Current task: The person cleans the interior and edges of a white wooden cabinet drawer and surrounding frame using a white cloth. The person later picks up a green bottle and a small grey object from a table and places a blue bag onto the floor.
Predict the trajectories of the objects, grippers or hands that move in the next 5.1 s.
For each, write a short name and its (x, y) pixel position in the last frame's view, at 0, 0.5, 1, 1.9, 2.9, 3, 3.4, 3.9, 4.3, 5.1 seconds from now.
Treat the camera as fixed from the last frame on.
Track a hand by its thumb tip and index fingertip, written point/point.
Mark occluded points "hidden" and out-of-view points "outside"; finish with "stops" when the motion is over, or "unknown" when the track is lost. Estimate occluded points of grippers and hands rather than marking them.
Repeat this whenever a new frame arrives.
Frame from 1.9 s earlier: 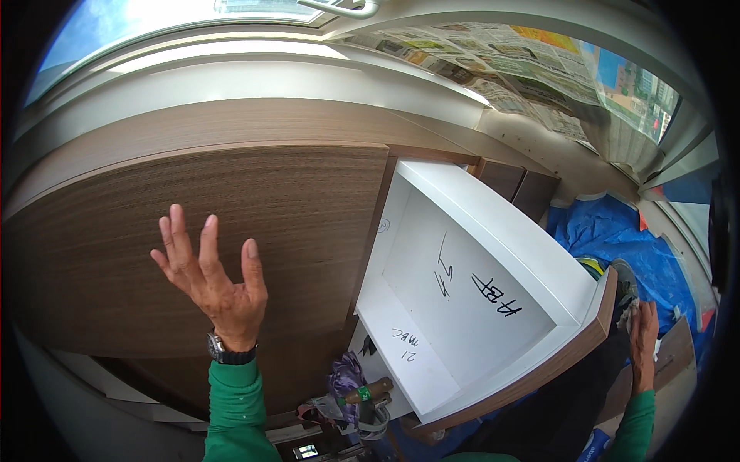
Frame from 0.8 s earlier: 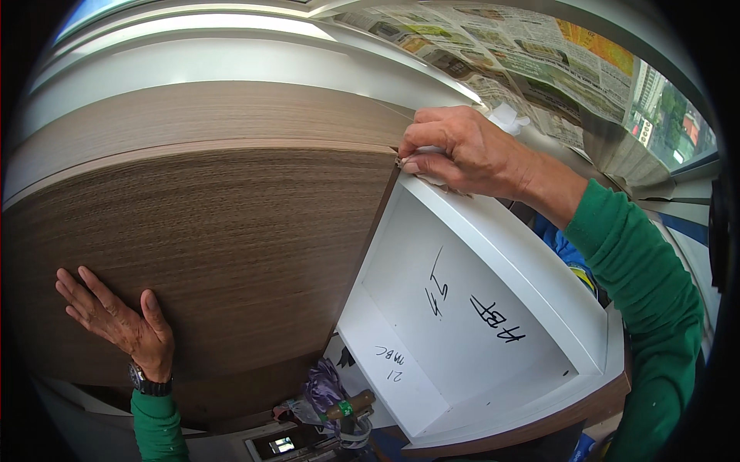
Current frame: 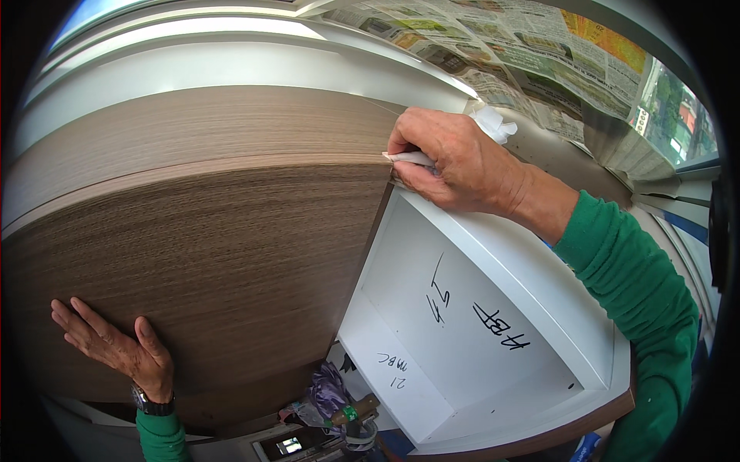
white cloth: (430, 159) (440, 167) (427, 171) (428, 170) (420, 167) (419, 170) (480, 133) (416, 167) (422, 170) (418, 166)
right hand: (400, 164)/(410, 158) (409, 171)/(424, 164) (404, 170)/(419, 164) (403, 170)/(414, 163) (395, 171)/(409, 163) (398, 172)/(412, 163) (398, 172)/(411, 165) (396, 169)/(408, 161) (400, 167)/(417, 162) (395, 166)/(412, 158)

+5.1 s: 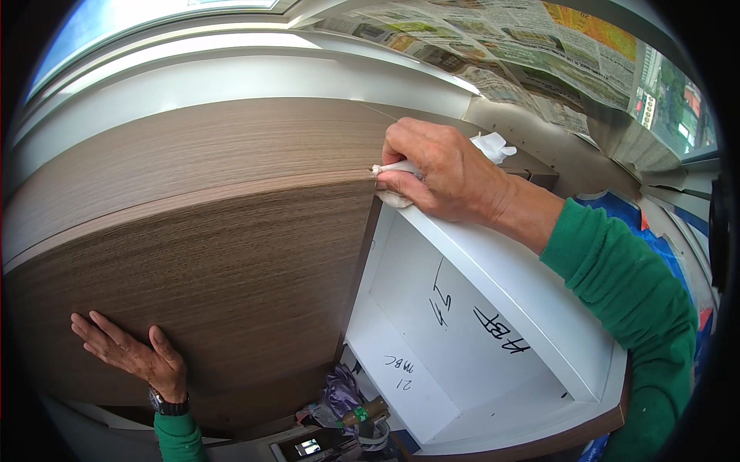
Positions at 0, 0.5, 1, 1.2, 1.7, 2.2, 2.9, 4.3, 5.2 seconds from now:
white cloth: (407, 176) (407, 201) (406, 184) (414, 184) (408, 187) (409, 182) (415, 182) (409, 185) (474, 175)
right hand: (384, 177)/(400, 168) (391, 195)/(401, 183) (385, 180)/(406, 174) (393, 179)/(413, 175) (392, 180)/(407, 175) (388, 181)/(403, 177) (395, 179)/(410, 173) (401, 174)/(418, 167) (438, 183)/(447, 177)

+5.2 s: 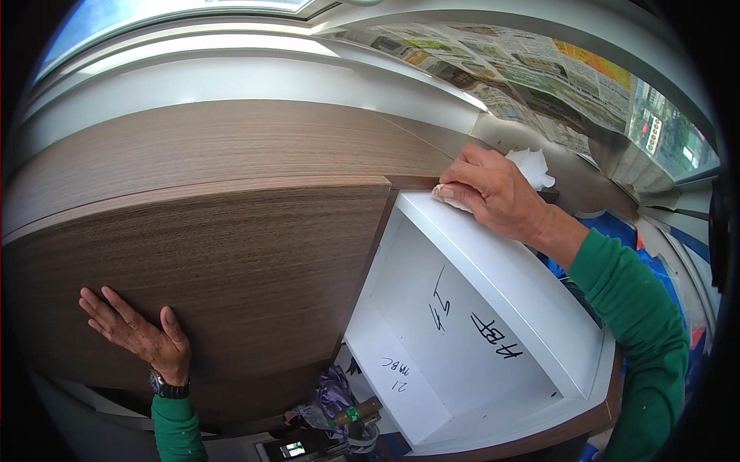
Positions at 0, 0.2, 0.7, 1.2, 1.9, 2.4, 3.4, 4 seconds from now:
white cloth: (480, 187) (462, 169) (444, 179) (435, 187) (434, 185) (432, 183) (480, 160) (471, 160)
right hand: (446, 193)/(454, 188) (404, 183)/(412, 181) (409, 184)/(417, 183) (411, 184)/(424, 183) (411, 183)/(421, 182) (406, 181)/(419, 181) (412, 188)/(425, 188) (403, 188)/(415, 185)

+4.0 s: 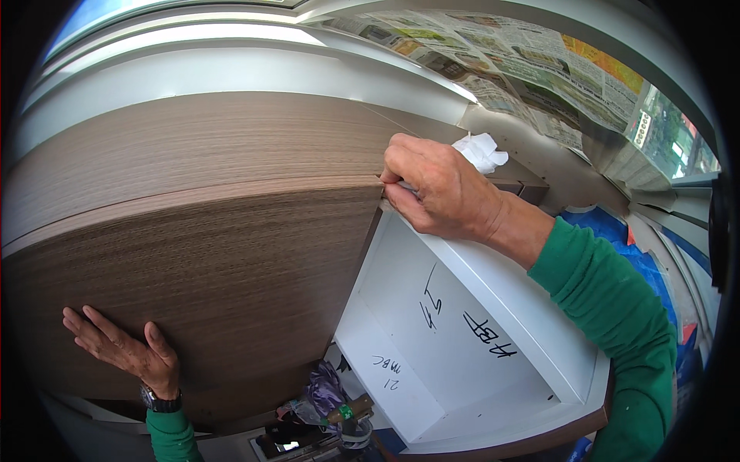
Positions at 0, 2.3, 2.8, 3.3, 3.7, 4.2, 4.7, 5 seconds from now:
white cloth: (468, 158) (610, 314) (649, 353) (669, 346) (687, 345) (680, 321) (628, 354) (588, 371)
white drawer with black handwriting: (459, 326) (459, 326) (459, 326) (459, 326) (451, 342) (457, 333) (437, 240) (409, 257)
right hand: (395, 187)/(407, 184) (605, 303)/(611, 301) (640, 329)/(646, 326) (655, 317)/(662, 311) (669, 338)/(672, 326) (661, 319)/(664, 299) (626, 309)/(633, 292) (599, 302)/(604, 288)

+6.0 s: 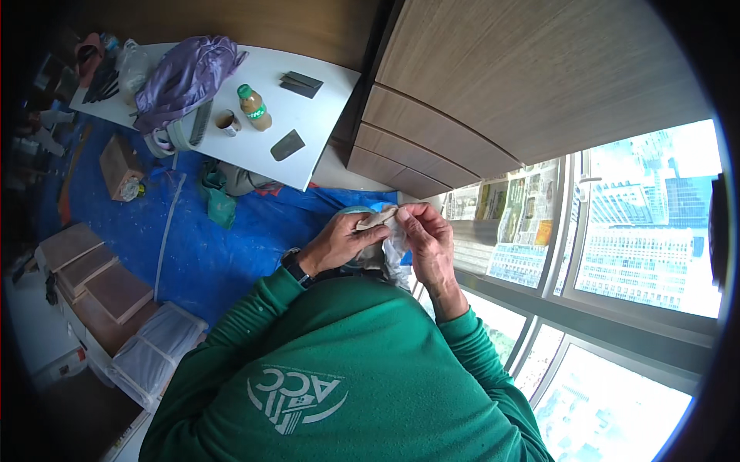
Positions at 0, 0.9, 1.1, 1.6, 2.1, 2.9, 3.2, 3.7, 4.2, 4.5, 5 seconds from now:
white cloth: (390, 237) (343, 268) (340, 283) (287, 365) (286, 338) (281, 336) (282, 339) (281, 328) (287, 337) (288, 343) (292, 316)
plain white drawer with wood front: (416, 155) (416, 155) (416, 155) (416, 155) (416, 155) (398, 165) (393, 178) (386, 193) (393, 197) (392, 200) (400, 204)
left hand: (388, 231)/(394, 217) (330, 247)/(337, 243) (323, 267)/(330, 268) (286, 354)/(273, 348) (272, 322)/(271, 325) (269, 320)/(270, 321) (278, 328)/(275, 332) (275, 314)/(267, 317) (281, 324)/(276, 327) (281, 324)/(278, 326) (288, 293)/(283, 301)
right hand: (404, 214)/(400, 213) (459, 224)/(447, 221) (465, 206)/(456, 207) (450, 233)/(460, 209) (440, 187)/(440, 166) (424, 207)/(433, 201) (413, 245)/(421, 236) (414, 273)/(411, 266) (440, 272)/(449, 254) (434, 275)/(441, 256) (357, 258)/(353, 233)

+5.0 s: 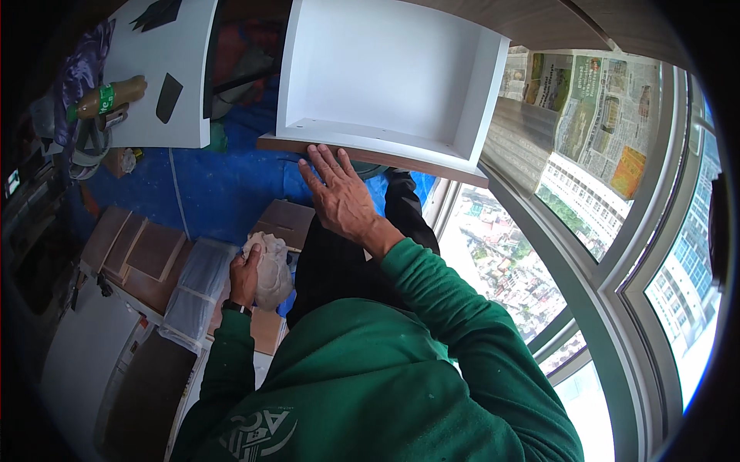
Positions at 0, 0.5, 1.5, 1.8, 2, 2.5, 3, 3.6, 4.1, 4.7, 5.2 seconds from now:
white cloth: (269, 268) (267, 262) (298, 172) (259, 174) (247, 204) (282, 207) (324, 149) (466, 184) (470, 194) (453, 256) (454, 246)
white drawer with black handwriting: (520, 21) (520, 21) (520, 21) (520, 21) (520, 21) (520, 21) (520, 21) (520, 21) (520, 21) outside outside
left hand: (256, 246)/(260, 249) (258, 237)/(262, 239) (303, 194)/(307, 146) (258, 186)/(240, 151) (244, 199)/(243, 183) (260, 180)/(278, 176) (260, 137)/(281, 142) (273, 134)/(280, 137) (286, 132)/(266, 124) (417, 12)/outside (402, 36)/outside
right hand: (318, 194)/(303, 162) (490, 203)/(506, 183) (413, 190)/(440, 157) (321, 204)/(330, 154) (269, 217)/(264, 179) (300, 195)/(294, 159) (293, 173)/(282, 140) (454, 197)/(465, 167) (473, 193)/(488, 168) (468, 236)/(465, 237) (473, 233)/(469, 224)

